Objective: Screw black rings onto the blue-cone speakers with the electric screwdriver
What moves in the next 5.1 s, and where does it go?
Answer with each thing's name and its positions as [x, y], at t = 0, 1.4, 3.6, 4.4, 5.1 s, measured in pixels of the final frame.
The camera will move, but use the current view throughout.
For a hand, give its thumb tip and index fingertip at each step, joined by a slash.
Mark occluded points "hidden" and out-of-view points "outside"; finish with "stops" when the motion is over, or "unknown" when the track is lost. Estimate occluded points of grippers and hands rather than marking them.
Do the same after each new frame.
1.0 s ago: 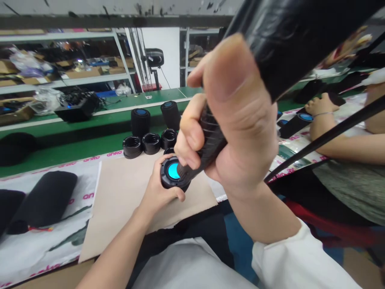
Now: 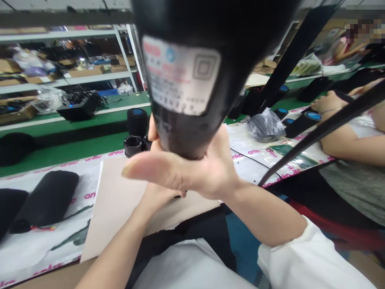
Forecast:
black electric screwdriver: hidden hidden [239, 180] [164, 154] [190, 181]
black blue-cone speaker: hidden [182, 176] [219, 105] stops
black blue-cone speaker: hidden hidden [109, 125] [73, 213] [88, 206]
black plastic ring: [174, 154] [174, 154] [174, 154] [175, 173] [177, 191]
left hand: [185, 182]/[177, 162] [191, 187]/[174, 157] [113, 112]/[106, 108] [154, 208]/[132, 174] [135, 211]/[102, 175]

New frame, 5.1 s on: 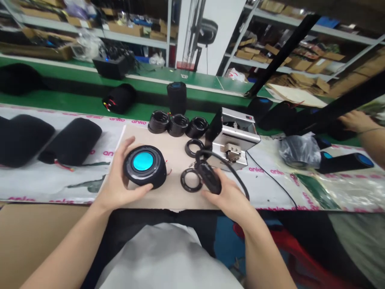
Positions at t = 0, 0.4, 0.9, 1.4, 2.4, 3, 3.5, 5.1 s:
black electric screwdriver: [209, 177] [204, 175] [205, 180] [198, 179] [179, 164] [187, 159] [183, 161] hidden
black blue-cone speaker: [145, 167] [156, 166] [138, 166] [136, 168] [85, 180] [66, 178] hidden [207, 144]
black plastic ring: [191, 180] [191, 180] [187, 185] [187, 184] [157, 168] [159, 167] [156, 166] [191, 161]
left hand: [153, 184]/[134, 139] [166, 187]/[134, 138] [160, 178]/[139, 146] [160, 183]/[146, 141] [167, 195]/[157, 148] [168, 195]/[153, 143] [167, 199]/[154, 145] [202, 186]/[193, 147]
right hand: [205, 190]/[204, 175] [199, 190]/[200, 165] [195, 197]/[199, 172] [191, 195]/[195, 168] [164, 186]/[165, 147] [160, 180]/[173, 146] [160, 183]/[172, 149] unknown

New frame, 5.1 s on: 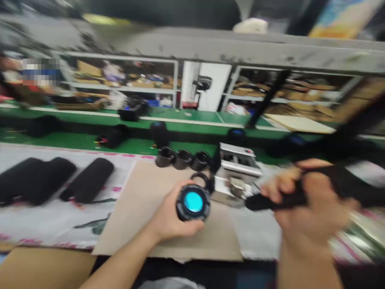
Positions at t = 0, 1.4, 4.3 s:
black blue-cone speaker: [193, 204] [187, 203] [184, 200]
left hand: [206, 231]/[196, 185] [204, 222]/[195, 186] [201, 219]/[193, 187]

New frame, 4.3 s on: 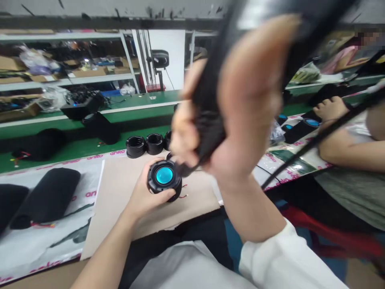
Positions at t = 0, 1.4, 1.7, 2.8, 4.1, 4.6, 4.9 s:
black electric screwdriver: hidden [120, 64] [91, 75] [233, 185] [179, 166] [170, 156] [172, 153]
black blue-cone speaker: [164, 179] [171, 179] [175, 178] [160, 119] stops
black blue-cone speaker: [100, 128] [100, 128] [100, 128] [100, 128] [92, 167] [148, 187] [147, 187]
left hand: [175, 188]/[164, 164] [181, 191]/[171, 161] [180, 194]/[165, 160] [114, 119]/[110, 119] [108, 172]/[81, 151] [156, 204]/[135, 176] [155, 207]/[135, 172]

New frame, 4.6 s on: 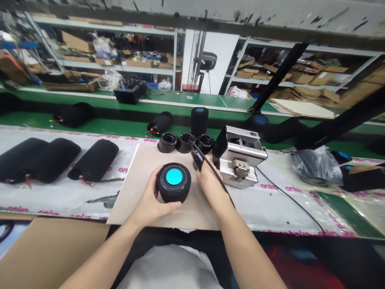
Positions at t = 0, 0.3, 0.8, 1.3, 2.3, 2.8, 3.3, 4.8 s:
black electric screwdriver: [198, 159] [203, 157] [222, 198] [226, 198] [242, 216] [236, 209] [237, 212] [233, 220]
black blue-cone speaker: [174, 182] [173, 183] [180, 187] [193, 196] [215, 207] [209, 205] [202, 204] [202, 206]
black plastic ring: [200, 164] [197, 165] [202, 182] [210, 183] [213, 203] [210, 201] [204, 201] [204, 203]
left hand: [181, 201]/[165, 167] [180, 204]/[167, 164] [184, 203]/[171, 166] [187, 211]/[176, 172] [208, 225]/[189, 176] [207, 225]/[190, 174] [213, 233]/[200, 171] [214, 233]/[196, 178]
right hand: [196, 168]/[200, 161] [201, 166]/[202, 157] [202, 191]/[213, 185] [208, 190]/[217, 185] [212, 225]/[221, 186] [209, 219]/[216, 183] [208, 218]/[218, 188] [208, 221]/[218, 189]

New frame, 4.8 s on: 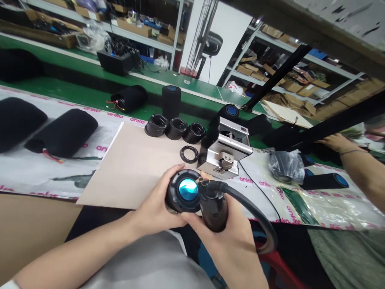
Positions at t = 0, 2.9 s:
black electric screwdriver: [213, 206] outside
black blue-cone speaker: [185, 192] [191, 180]
black plastic ring: [188, 189] [192, 178]
left hand: [192, 217]/[183, 164] [200, 192]/[195, 160]

